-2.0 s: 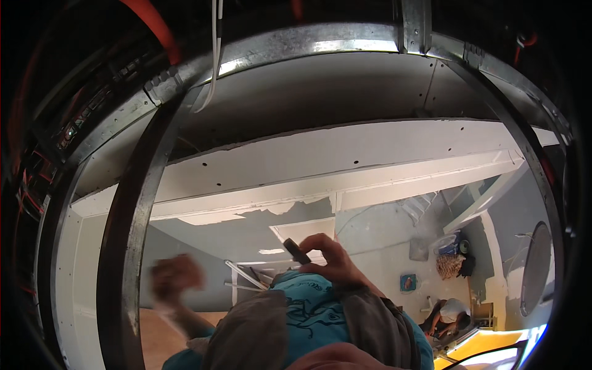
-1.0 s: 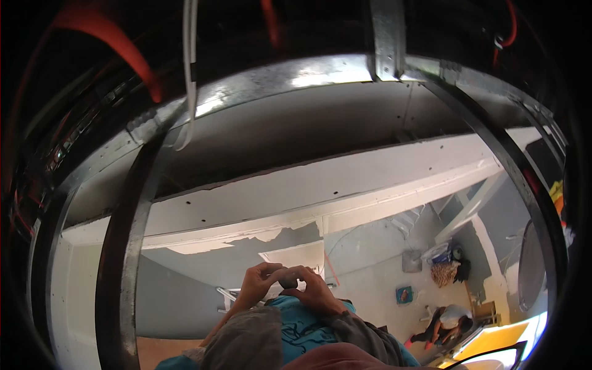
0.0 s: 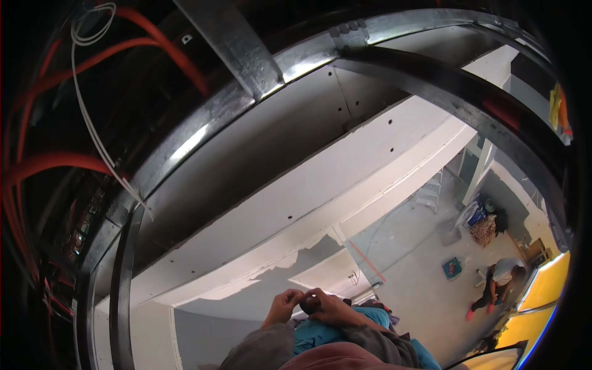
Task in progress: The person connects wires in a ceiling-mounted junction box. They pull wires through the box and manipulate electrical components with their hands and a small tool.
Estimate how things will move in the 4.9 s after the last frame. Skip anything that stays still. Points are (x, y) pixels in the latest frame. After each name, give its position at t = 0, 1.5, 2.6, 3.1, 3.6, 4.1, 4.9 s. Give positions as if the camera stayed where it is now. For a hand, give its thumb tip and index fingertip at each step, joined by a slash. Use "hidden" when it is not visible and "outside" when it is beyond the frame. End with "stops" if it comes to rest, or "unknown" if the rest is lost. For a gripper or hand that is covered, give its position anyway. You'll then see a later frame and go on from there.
roll of black electrical tape: (310, 303) hidden (330, 299) (332, 302) (339, 295) (343, 294) (337, 293)
left hand: (302, 297)/(304, 297) (318, 298)/(320, 299) (323, 297)/(324, 297) (324, 299)/(325, 299) (328, 296)/(329, 296) (330, 298)/(330, 297) (323, 294)/(323, 293)
right hand: (311, 319)/(309, 296) (323, 309)/(324, 294) (327, 307)/(331, 295) (329, 309)/(332, 297) (337, 302)/(336, 289) (338, 297)/(338, 294) (334, 296)/(334, 292)

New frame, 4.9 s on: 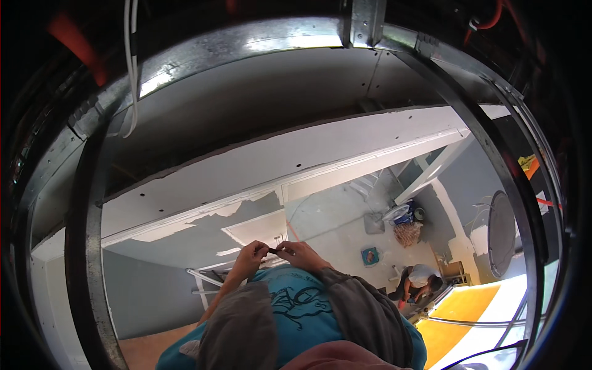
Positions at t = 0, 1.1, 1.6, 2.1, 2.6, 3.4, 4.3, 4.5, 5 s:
roll of black electrical tape: (282, 252) (312, 258) (330, 272) (320, 280) (314, 283) (307, 284) (313, 276) (316, 272) (317, 265)
strip of black electrical tape: hidden (290, 245) (296, 256) (288, 261) (284, 265) (280, 265) (282, 259) stops
left hand: (268, 250)/(268, 249) (276, 236)/(275, 236) (273, 241)/(271, 241) (266, 244)/(265, 245) (264, 247)/(264, 248) (260, 248)/(260, 249) (261, 245)/(261, 246) (259, 245)/(259, 247) (256, 245)/(255, 246)
right hand: (281, 254)/(280, 250) (305, 256)/(305, 250) (320, 273)/(320, 266) (313, 280)/(313, 275) (306, 284)/(306, 280) (303, 288)/(300, 279) (309, 280)/(307, 271) (310, 277)/(307, 268) (312, 268)/(311, 263)

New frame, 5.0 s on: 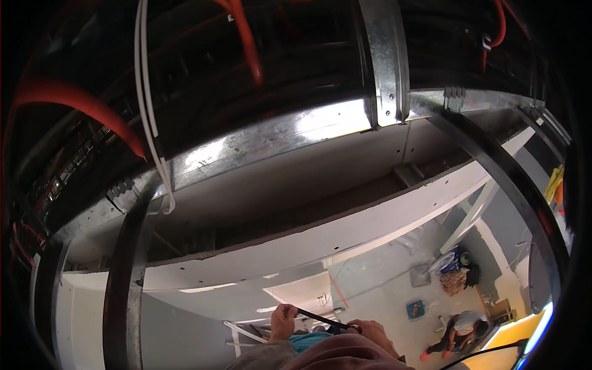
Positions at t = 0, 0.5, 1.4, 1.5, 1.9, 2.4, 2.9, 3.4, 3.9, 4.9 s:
roll of black electrical tape: (356, 327) (361, 323) (370, 318) (372, 318) (385, 316) (401, 307) (388, 309) (365, 308) (342, 312) (323, 310)
strip of black electrical tape: (322, 319) (322, 315) (326, 312) (329, 310) (339, 306) (350, 295) (338, 297) (322, 301) (306, 310) (314, 311)
left hand: (296, 308)/(295, 309) (291, 306)/(290, 307) (290, 300)/(293, 301) (292, 297)/(295, 299) (300, 290)/(306, 293) (306, 280)/(311, 281) (294, 281)/(299, 282) (285, 287)/(287, 287) (276, 303)/(281, 303) (320, 320)/(327, 308)
right hand: (351, 330)/(350, 325) (356, 326)/(356, 322) (363, 322)/(363, 318) (366, 321)/(364, 317) (381, 320)/(380, 316) (393, 309)/(392, 306) (383, 313)/(379, 310) (357, 313)/(358, 309) (335, 317)/(337, 314) (321, 318)/(325, 312)

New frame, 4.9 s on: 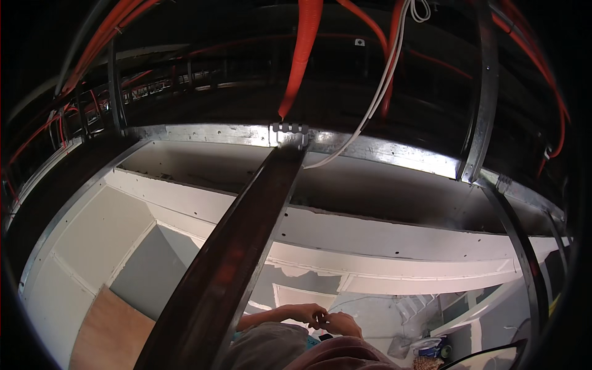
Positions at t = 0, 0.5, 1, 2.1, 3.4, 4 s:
roll of black electrical tape: (325, 321) (324, 321) (326, 323) (384, 354) (435, 303) outside
strip of black electrical tape: (317, 318) (315, 317) (318, 319) (335, 307) (362, 296) (355, 292)
left hand: (319, 328)/(329, 321) (314, 324)/(318, 317) (319, 323)/(319, 319) (333, 312)/(337, 311) (354, 310)/(378, 290) (342, 307)/(373, 284)
right hand: (320, 327)/(324, 324) (321, 323)/(319, 322) (322, 322)/(322, 322) (381, 352)/(384, 350) (416, 331)/(440, 298) (343, 365)/(338, 369)

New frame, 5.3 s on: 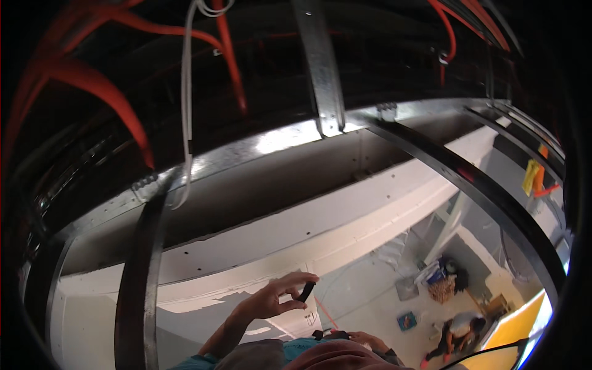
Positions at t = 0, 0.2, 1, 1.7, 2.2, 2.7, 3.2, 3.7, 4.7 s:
strip of black electrical tape: (306, 291) (302, 289) (287, 282) (297, 276) (299, 275) (298, 268) (276, 273) (298, 272) (307, 273)
red and black pliers: hidden hidden hidden hidden hidden hidden hidden (418, 354) (363, 358)
left hand: (306, 305)/(316, 278) (302, 305)/(311, 277) (292, 293)/(303, 272) (301, 285)/(312, 266) (293, 281)/(302, 262) (279, 255)/(295, 238) (267, 251)/(275, 233) (292, 258)/(292, 237) (284, 262)/(313, 245)
right hand: (349, 342)/(350, 342) (347, 337)/(349, 337) (341, 331)/(346, 330) (391, 313)/(388, 306) (459, 228)/(465, 203) unknown

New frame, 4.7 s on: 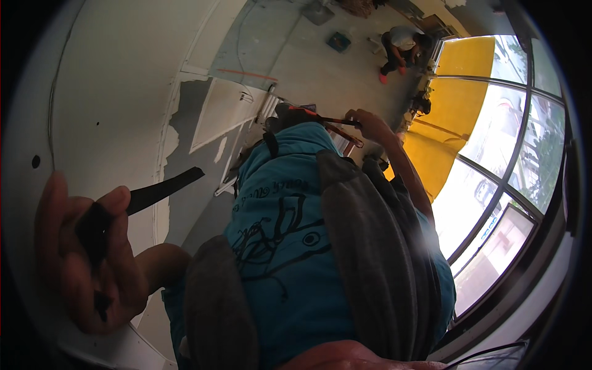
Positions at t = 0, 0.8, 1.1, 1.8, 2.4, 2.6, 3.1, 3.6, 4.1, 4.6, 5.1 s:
strip of black electrical tape: (130, 203) (131, 210) (126, 204) (101, 320) (93, 317) (86, 313) (91, 285) (89, 256) (98, 263) (95, 272) (99, 249)
red and black pliers: (335, 120) (288, 114) hidden hidden hidden hidden (329, 104) (309, 104) (304, 110) hidden hidden
left hand: (102, 214)/(42, 259) (144, 214)/(127, 216) (141, 211)/(112, 208) (106, 300)/(85, 339) (101, 306)/(77, 326) (92, 299)/(67, 322) (83, 297)/(60, 289) (66, 272)/(47, 290) (74, 287)/(58, 320) (105, 310)/(90, 320) (104, 238)/(87, 250)
right hand: (359, 126)/(350, 118) (313, 110)/(302, 109) (286, 93)/(278, 93) (276, 87)/(271, 88) (277, 87)/(273, 89) (285, 89)/(282, 91) (343, 99)/(341, 103) (324, 103)/(323, 104) (310, 110)/(311, 112) (285, 107)/(299, 103) (280, 110)/(293, 104)

